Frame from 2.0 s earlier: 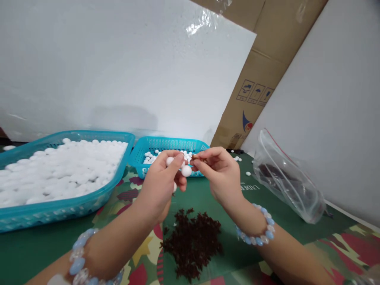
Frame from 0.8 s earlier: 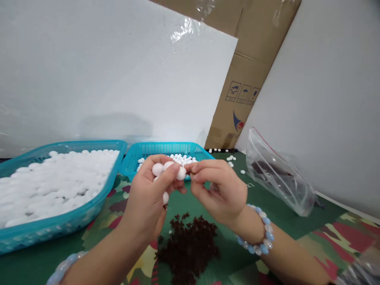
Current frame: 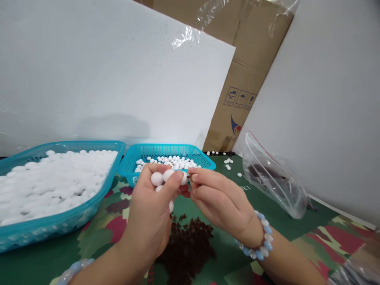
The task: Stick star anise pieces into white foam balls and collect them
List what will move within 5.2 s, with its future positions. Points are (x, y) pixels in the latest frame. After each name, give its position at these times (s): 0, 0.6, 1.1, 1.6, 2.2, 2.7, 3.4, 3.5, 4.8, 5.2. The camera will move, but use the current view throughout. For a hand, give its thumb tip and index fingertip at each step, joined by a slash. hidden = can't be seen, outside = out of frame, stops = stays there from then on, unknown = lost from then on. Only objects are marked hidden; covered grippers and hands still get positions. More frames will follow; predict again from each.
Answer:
white foam ball: (183, 178) (183, 179) (185, 176) (178, 171) (175, 166) (185, 176) (188, 178) (187, 176) hidden hidden
white foam ball: (169, 175) (169, 181) (167, 175) (161, 163) (163, 158) (172, 170) (174, 178) (173, 175) hidden (166, 143)
handful of white foam balls: (157, 180) (156, 185) (151, 176) (147, 165) (150, 162) (159, 171) (160, 178) (158, 176) hidden (157, 142)
brown star anise piece: (189, 177) (189, 186) (187, 181) (185, 176) (179, 170) hidden hidden hidden hidden hidden
left hand: (181, 171)/(168, 174) (182, 176)/(164, 178) (184, 168)/(165, 172) (174, 157)/(159, 159) (173, 150)/(162, 156) (187, 171)/(171, 167) (189, 176)/(172, 175) (189, 175)/(172, 173) unknown
right hand: (193, 194)/(189, 200) (194, 199)/(190, 209) (184, 195)/(180, 221) (212, 177)/(216, 187) (212, 166)/(199, 160) (188, 174)/(194, 187) (191, 175)/(182, 180) (191, 176)/(176, 172) (187, 162)/(188, 170) (191, 158)/(188, 159)

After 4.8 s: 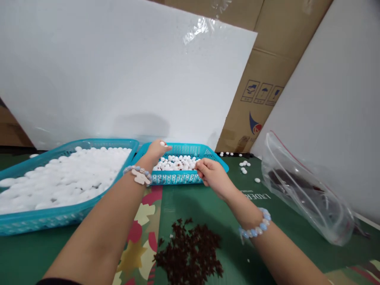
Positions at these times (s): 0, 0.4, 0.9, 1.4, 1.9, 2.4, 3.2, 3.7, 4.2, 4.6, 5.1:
white foam ball: hidden (174, 142) (196, 153) (201, 156) (206, 164) (205, 162) (207, 167) (204, 158) hidden hidden hidden
handful of white foam balls: hidden (165, 140) (179, 149) (180, 152) (181, 163) (180, 164) (186, 173) (175, 149) (143, 147) (158, 140) (169, 145)
brown star anise piece: hidden hidden (205, 162) (210, 161) (215, 167) (214, 167) hidden hidden hidden hidden hidden
right hand: (195, 162)/(196, 171) (198, 159)/(195, 160) (209, 157)/(209, 164) (211, 157)/(212, 169) (213, 160)/(218, 174) (216, 159)/(220, 175) (209, 163)/(207, 169) (211, 154)/(201, 157) (185, 148)/(183, 146) (196, 147)/(192, 144) (199, 151)/(188, 148)

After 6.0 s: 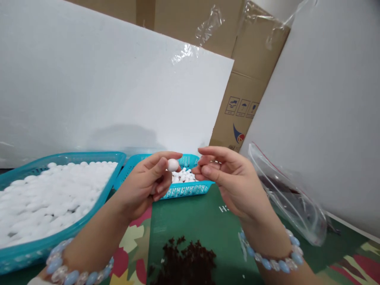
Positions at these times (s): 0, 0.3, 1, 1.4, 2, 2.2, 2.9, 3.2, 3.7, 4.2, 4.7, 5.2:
handful of white foam balls: (172, 165) (177, 168) (181, 168) (184, 172) (188, 174) (189, 177) (200, 187) (177, 175) hidden hidden hidden hidden
brown star anise piece: (196, 169) (188, 179) (190, 173) (192, 175) (197, 177) (199, 181) hidden hidden hidden hidden hidden hidden
left hand: (170, 156)/(179, 158) (176, 161)/(184, 161) (179, 159)/(184, 165) (182, 163)/(188, 167) (190, 168)/(187, 170) (194, 171)/(190, 171) (201, 180)/(198, 187) (178, 156)/(188, 178) (23, 180)/(23, 196) (19, 228)/(14, 228) (30, 230)/(25, 230) (43, 209)/(38, 214)
right hand: (200, 172)/(204, 153) (189, 181)/(194, 157) (193, 174)/(196, 154) (194, 178)/(196, 162) (196, 176)/(203, 167) (200, 178)/(210, 178) (200, 179)/(211, 169) (184, 188)/(195, 165) (198, 283)/(178, 266) (192, 258)/(187, 272) (191, 246)/(192, 258) (200, 253)/(189, 273)

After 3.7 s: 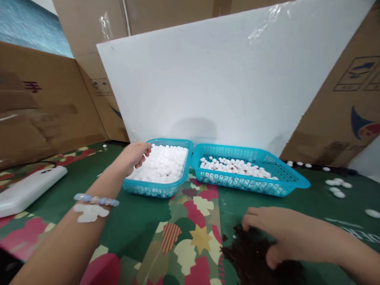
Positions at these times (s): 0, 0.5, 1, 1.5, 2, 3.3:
left hand: (151, 144)/(152, 153) (149, 170)/(146, 169) (152, 173)/(149, 172) (156, 163)/(154, 166) (169, 145)/(161, 142) (279, 156)/(252, 156)
right hand: (271, 261)/(247, 236) (263, 239)/(255, 246) (262, 228)/(263, 238) (279, 237)/(264, 246) (271, 226)/(261, 240) (323, 171)/(340, 168)

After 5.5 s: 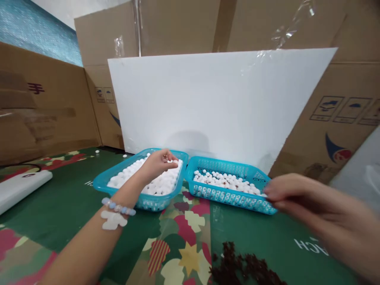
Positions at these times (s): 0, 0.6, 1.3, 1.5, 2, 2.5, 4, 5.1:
handful of white foam balls: hidden (203, 179) (210, 188) (209, 189) (211, 191) (213, 201) (204, 192) hidden
white foam ball: hidden (225, 183) (233, 192) (231, 193) (234, 197) (236, 198) (229, 196) (233, 203)
brown star anise piece: hidden (237, 185) (243, 198) (242, 200) (245, 204) (246, 206) hidden hidden
left hand: (178, 163)/(170, 163) (225, 187)/(204, 181) (231, 197)/(213, 202) (233, 198)/(215, 203) (235, 201)/(214, 205) (238, 204)/(220, 217) (228, 200)/(216, 200) (234, 207)/(221, 223)
right hand: (273, 201)/(272, 204) (242, 187)/(243, 198) (245, 193)/(246, 205) (247, 196)/(246, 206) (249, 202)/(249, 209) (249, 203)/(250, 213) (230, 197)/(236, 187) (243, 213)/(226, 200)

